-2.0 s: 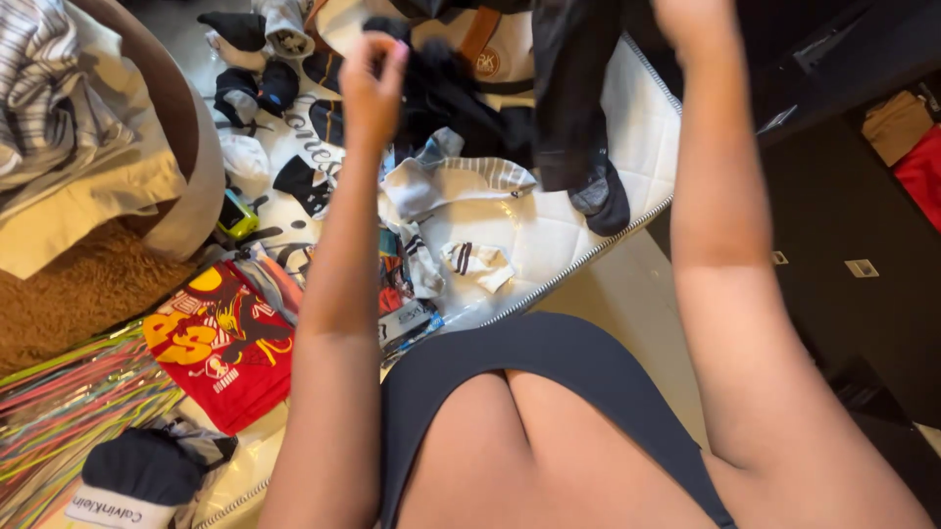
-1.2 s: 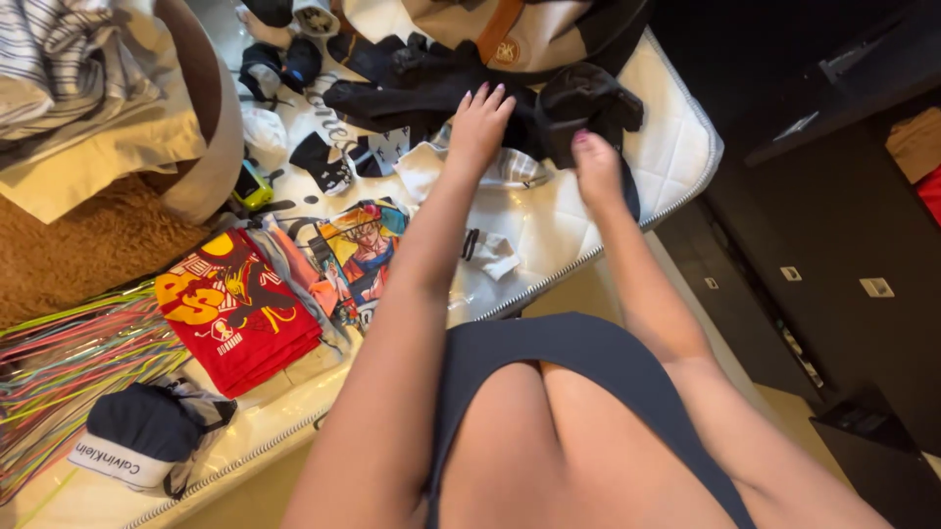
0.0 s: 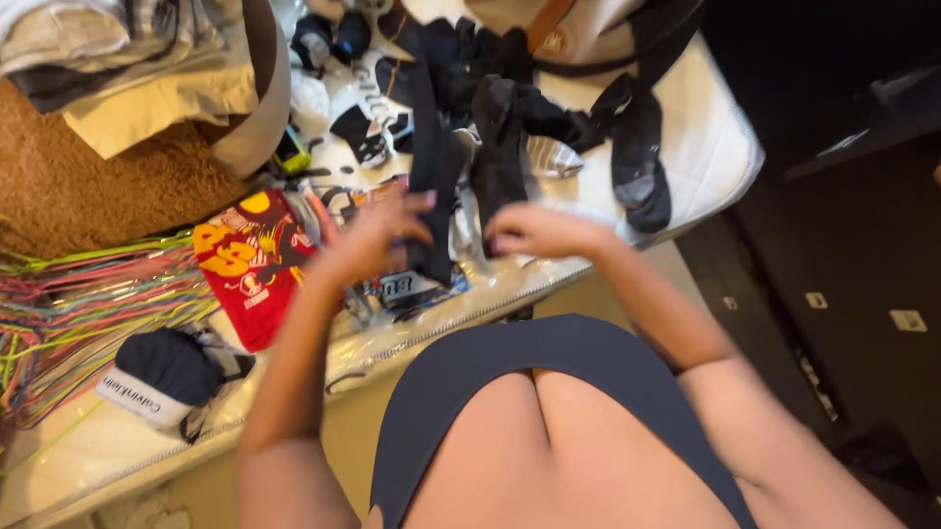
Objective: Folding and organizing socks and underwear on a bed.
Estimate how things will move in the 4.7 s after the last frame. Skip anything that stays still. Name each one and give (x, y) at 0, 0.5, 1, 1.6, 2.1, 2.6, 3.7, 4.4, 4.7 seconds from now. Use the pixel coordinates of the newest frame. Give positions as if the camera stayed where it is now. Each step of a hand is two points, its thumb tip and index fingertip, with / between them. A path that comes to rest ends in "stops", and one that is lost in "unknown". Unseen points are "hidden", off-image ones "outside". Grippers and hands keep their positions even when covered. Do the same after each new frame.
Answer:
long charcoal sock: (500, 159) (494, 202) (494, 202) (491, 200) (493, 154) (562, 168) (523, 224) stops
long black sock: (429, 169) (423, 216) (432, 210) (425, 220) stops
long black sock: hidden hidden (443, 83) (443, 83) (443, 83) (443, 83) (453, 157) (435, 216) (425, 223)
left hand: (394, 248)/(425, 239) (402, 172)/(392, 171) (412, 85)/(418, 95) (474, 146)/(458, 137) (489, 191)/(491, 169) (527, 235)/(533, 229) (431, 56)/(426, 50) (418, 283)/(398, 271) (410, 263)/(402, 261)
right hand: (498, 238)/(495, 226) (510, 140)/(518, 135) (524, 102)/(527, 104) (505, 104)/(505, 112) (537, 79)/(530, 85) (620, 89)/(628, 77) (484, 250)/(477, 235) (467, 274)/(472, 253) (434, 296)/(446, 272)

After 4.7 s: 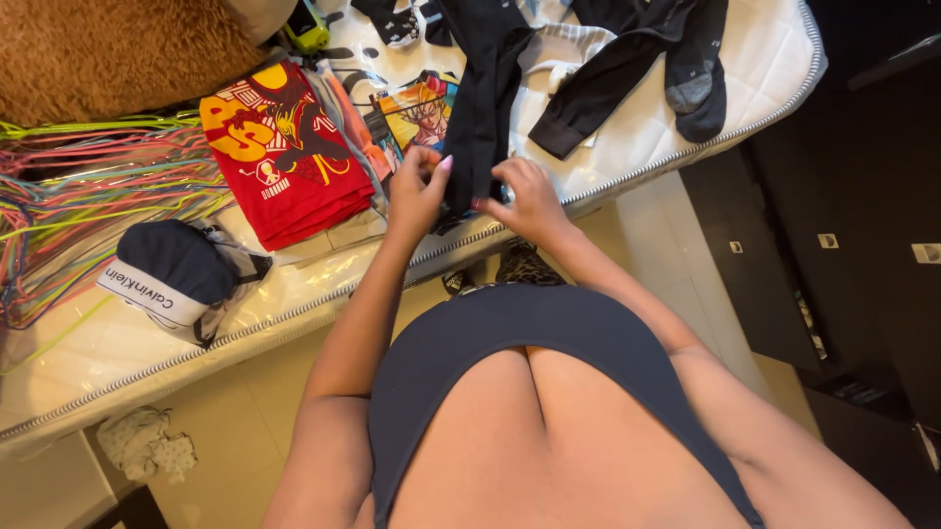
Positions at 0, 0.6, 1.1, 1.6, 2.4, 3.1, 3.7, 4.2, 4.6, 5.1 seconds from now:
long black sock: (475, 118) (486, 38) (493, 26) (507, 60) outside outside outside outside outside hidden
long black sock: (485, 106) (505, 42) (503, 34) (520, 59) outside outside outside outside outside hidden
left hand: (453, 162)/(444, 161) (454, 71)/(458, 65) (495, 73)/(496, 62) (461, 55)/(477, 42) outside outside outside outside outside outside
right hand: (481, 197)/(495, 171) (538, 69)/(528, 66) (510, 78)/(518, 63) (552, 40)/(527, 33) outside outside outside/(552, 8) outside outside outside

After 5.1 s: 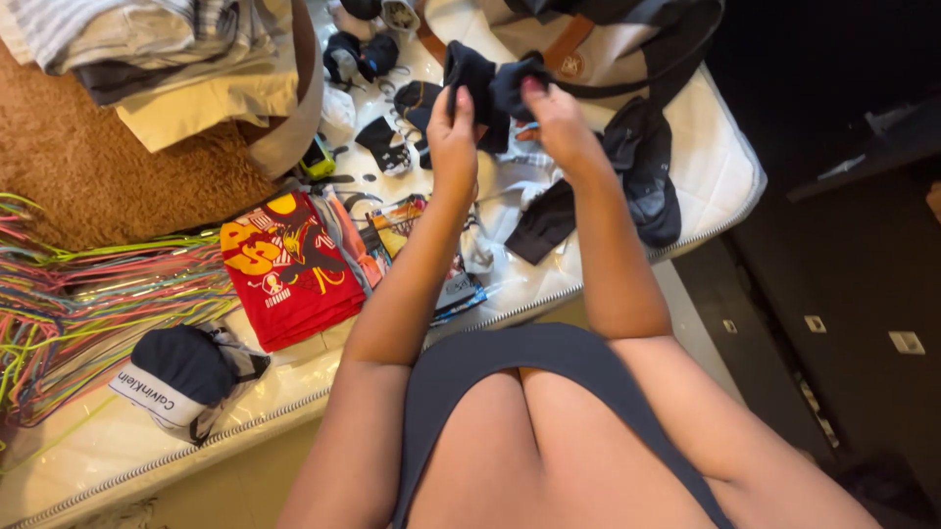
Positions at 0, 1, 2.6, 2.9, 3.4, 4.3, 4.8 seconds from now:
navy dress sock: (470, 91) (458, 150) outside outside stops
navy dress sock: (512, 91) (475, 149) outside outside stops
long charcoal sock: (564, 135) (564, 135) (564, 135) (564, 135) (564, 135) (623, 23) (606, 60)
left hand: (476, 100)/(476, 79) (443, 142)/(457, 135) outside (434, 38)/(415, 46) (437, 42)/(444, 45) (578, 65)/(567, 2) (546, 111)/(551, 61)
right hand: (527, 85)/(514, 96) (503, 119)/(490, 116) (463, 98)/(484, 96) (485, 86)/(491, 88) (500, 99)/(507, 93) (622, 11)/outside (664, 28)/(666, 21)

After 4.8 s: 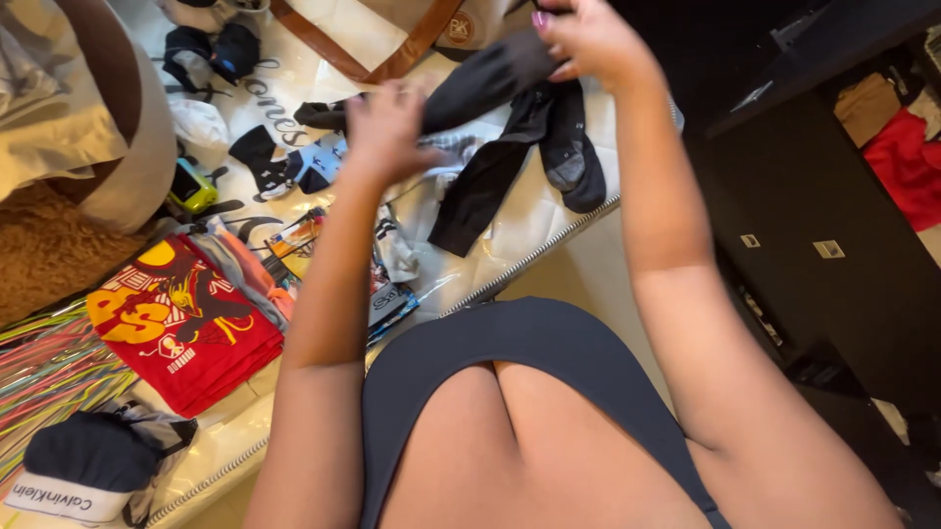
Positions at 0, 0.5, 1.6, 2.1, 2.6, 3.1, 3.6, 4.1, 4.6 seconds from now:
long charcoal sock: (482, 184) (482, 184) (500, 147) (521, 139) (489, 56) (374, 141) (369, 137) (328, 98) (305, 131)
long charcoal sock: (485, 84) (477, 108) (487, 115) (498, 114) (485, 46) (372, 147) (373, 150) (324, 111) (299, 150)
left hand: (437, 140)/(429, 86) (487, 132)/(486, 107) (466, 104)/(471, 100) (486, 107)/(480, 95) (454, 8)/outside (375, 19)/(392, 2) outside (286, 22)/(324, 24) (263, 28)/(320, 18)
right hand: (546, 27)/(548, 15) (576, 116)/(596, 113) (490, 187)/(496, 171) (535, 146)/(523, 143) outside (390, 12)/outside (389, 17)/(407, 14) (421, 19)/(397, 16) (422, 5)/(383, 8)

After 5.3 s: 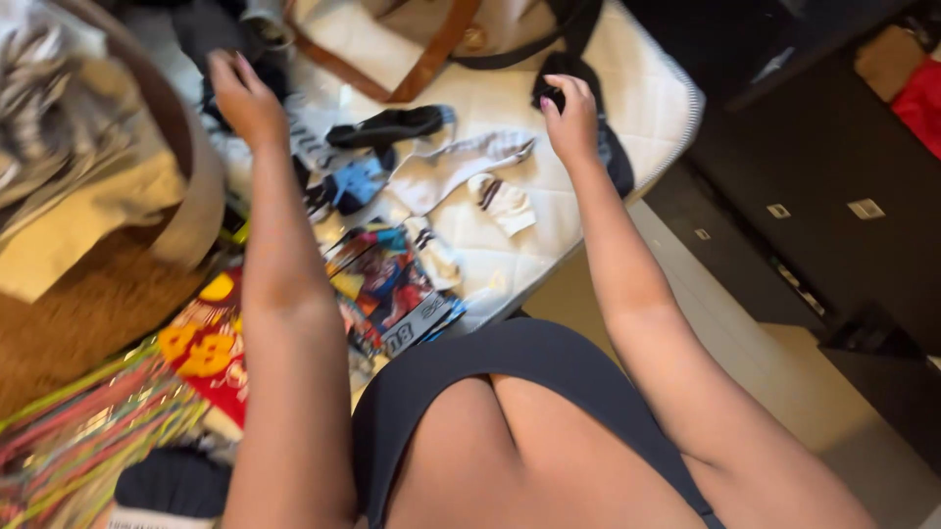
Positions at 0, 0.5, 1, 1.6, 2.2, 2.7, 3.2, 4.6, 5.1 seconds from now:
long charcoal sock: (213, 41) (241, 95) (241, 95) (241, 95) (241, 95) (241, 95) (241, 95) (241, 95) hidden
long charcoal sock: (209, 37) (238, 92) (238, 92) (238, 92) (238, 92) (238, 92) (238, 92) (238, 92) hidden
black ankle sock: (388, 128) (388, 128) (388, 128) (388, 128) (388, 128) (392, 142) (495, 106) (537, 190) (538, 180)
black sock with gray toe: (588, 118) (540, 85) (478, 58) (454, 58) (475, 32) (550, 109) stops
black sock with thin cuff stripe: (606, 147) (547, 93) (497, 56) (466, 50) (487, 29) (560, 100) (599, 112) stops
white sock with gray stripes: (456, 165) (456, 165) (456, 165) (456, 165) (456, 165) (456, 165) (456, 165) (452, 178) (464, 125)
left hand: (241, 64)/(232, 61) (413, 120)/(411, 103) (461, 72)/(447, 56) (453, 67)/(437, 60) (394, 107)/(381, 78) (358, 170)/(354, 144) (488, 116)/(484, 109) (476, 164)/(478, 143) (429, 106)/(429, 82)
right hand: (537, 103)/(548, 79) (550, 74)/(549, 62) (524, 47)/(495, 36) (478, 61)/(472, 27) outside (602, 110)/(609, 97) (530, 99)/(491, 93) (566, 184)/(559, 177) (536, 168)/(524, 163)

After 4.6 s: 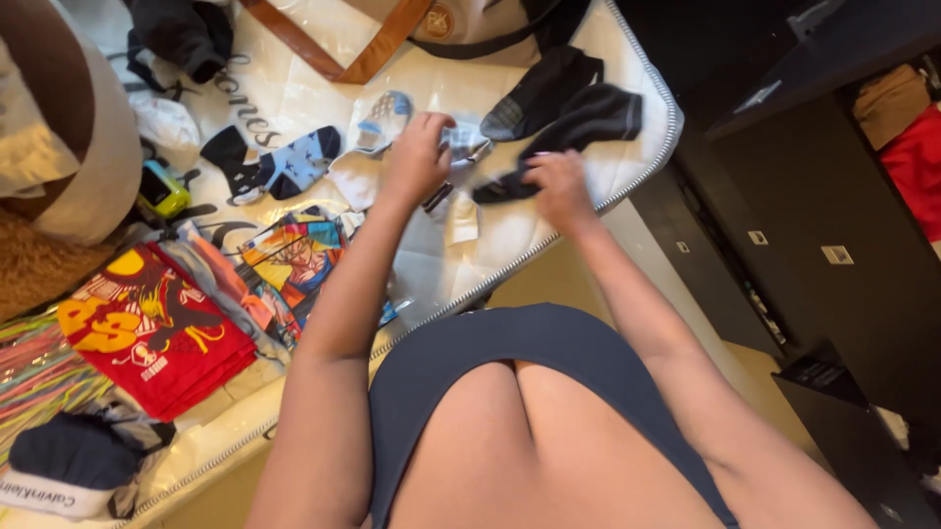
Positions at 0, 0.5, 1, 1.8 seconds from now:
white sock with gray stripes: (419, 159) (436, 105) (426, 72) (498, 97)
small white sock with dark bands: (459, 215) (459, 215) (459, 215) (383, 186)
small white sock with dark bands: hidden hidden (360, 253) (379, 186)
small blue sock with navy toe: (301, 162) (301, 162) (301, 162) (327, 153)
left hand: (448, 147)/(452, 124) (404, 74)/(405, 47) (345, 229)/(350, 209) (349, 188)/(336, 158)
right hand: (542, 182)/(536, 174) (510, 161)/(498, 155) (438, 45)/(445, 34) (406, 157)/(403, 124)

